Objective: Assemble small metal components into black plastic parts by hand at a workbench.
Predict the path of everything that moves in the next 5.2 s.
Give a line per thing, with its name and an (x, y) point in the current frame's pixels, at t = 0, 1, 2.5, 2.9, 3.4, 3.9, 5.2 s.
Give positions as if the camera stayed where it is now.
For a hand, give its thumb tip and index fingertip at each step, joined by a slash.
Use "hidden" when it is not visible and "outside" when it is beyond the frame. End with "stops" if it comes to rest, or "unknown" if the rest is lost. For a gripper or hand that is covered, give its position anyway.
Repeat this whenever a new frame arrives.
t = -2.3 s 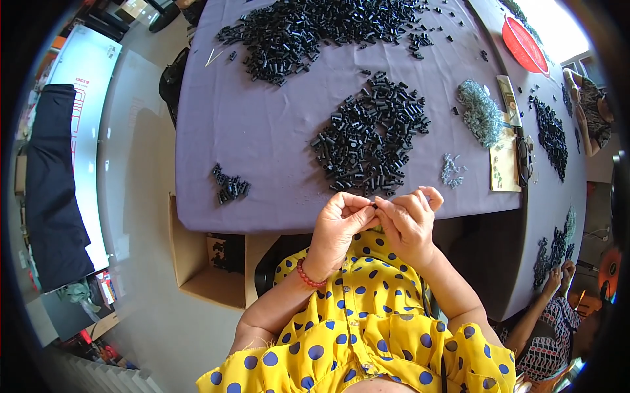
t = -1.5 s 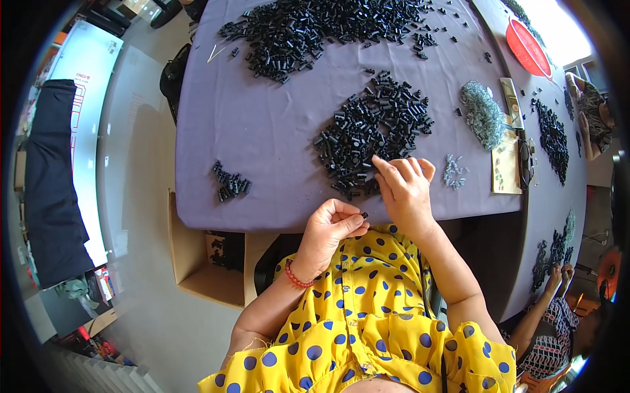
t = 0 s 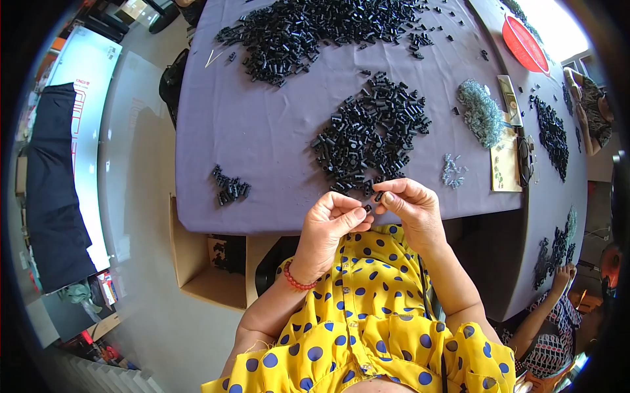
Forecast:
left hand: (357, 209)/(357, 205) (357, 206)/(348, 190) (359, 218)/(365, 204) (307, 198)/(294, 179) (239, 181)/(227, 168) (312, 145)/(313, 131) (187, 152)/(190, 139)
right hand: (384, 196)/(377, 187) (373, 204)/(373, 195) (358, 235)/(367, 214) (372, 216)/(369, 190) (385, 208)/(376, 197) (396, 210)/(389, 200) (455, 185)/(457, 177)

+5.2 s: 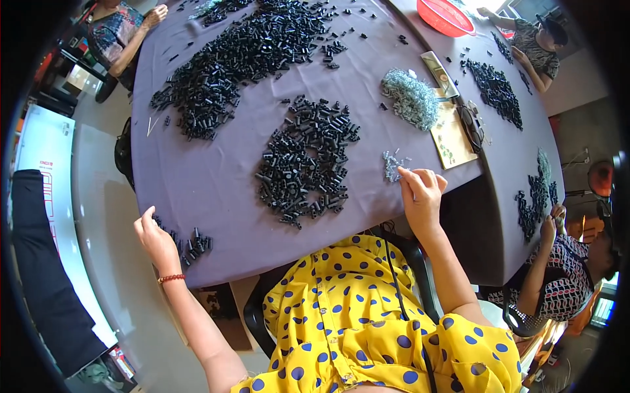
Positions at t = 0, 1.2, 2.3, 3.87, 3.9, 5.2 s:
black plastic barrel housing: hidden (301, 229) (318, 230) (307, 241) (306, 241) (313, 233)
left hand: (152, 219)/(151, 207) (300, 234)/(303, 219) (312, 232)/(315, 223) (300, 242)/(304, 240) (300, 242)/(304, 240) (303, 237)/(307, 230)
right hand: (404, 178)/(402, 170) (406, 165)/(404, 162) (332, 226)/(338, 222) (312, 215)/(309, 209) (312, 215)/(310, 209) (325, 224)/(318, 219)

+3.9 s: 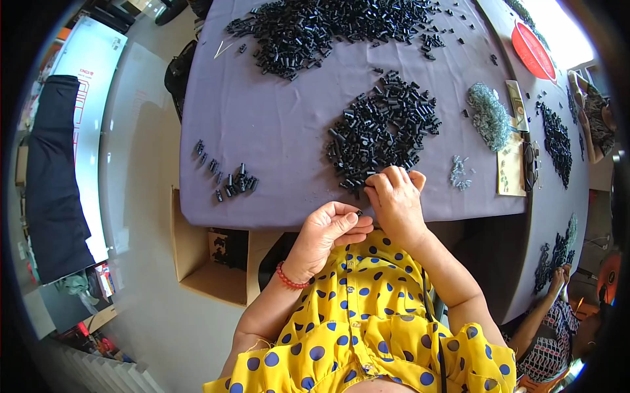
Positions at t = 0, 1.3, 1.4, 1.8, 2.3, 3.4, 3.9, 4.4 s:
black plastic barrel housing: (358, 213) (372, 208) (371, 208) (373, 209) (375, 211) (376, 212) (378, 209) (380, 208)
left hand: (352, 212)/(356, 211) (361, 208)/(366, 202) (361, 208)/(366, 203) unknown
right hand: (370, 190)/(370, 183) (387, 203)/(381, 195) (387, 202)/(381, 195) (387, 202)/(380, 195) (384, 205)/(379, 196) (383, 208)/(381, 199) (381, 211)/(383, 196) (376, 216)/(381, 193)

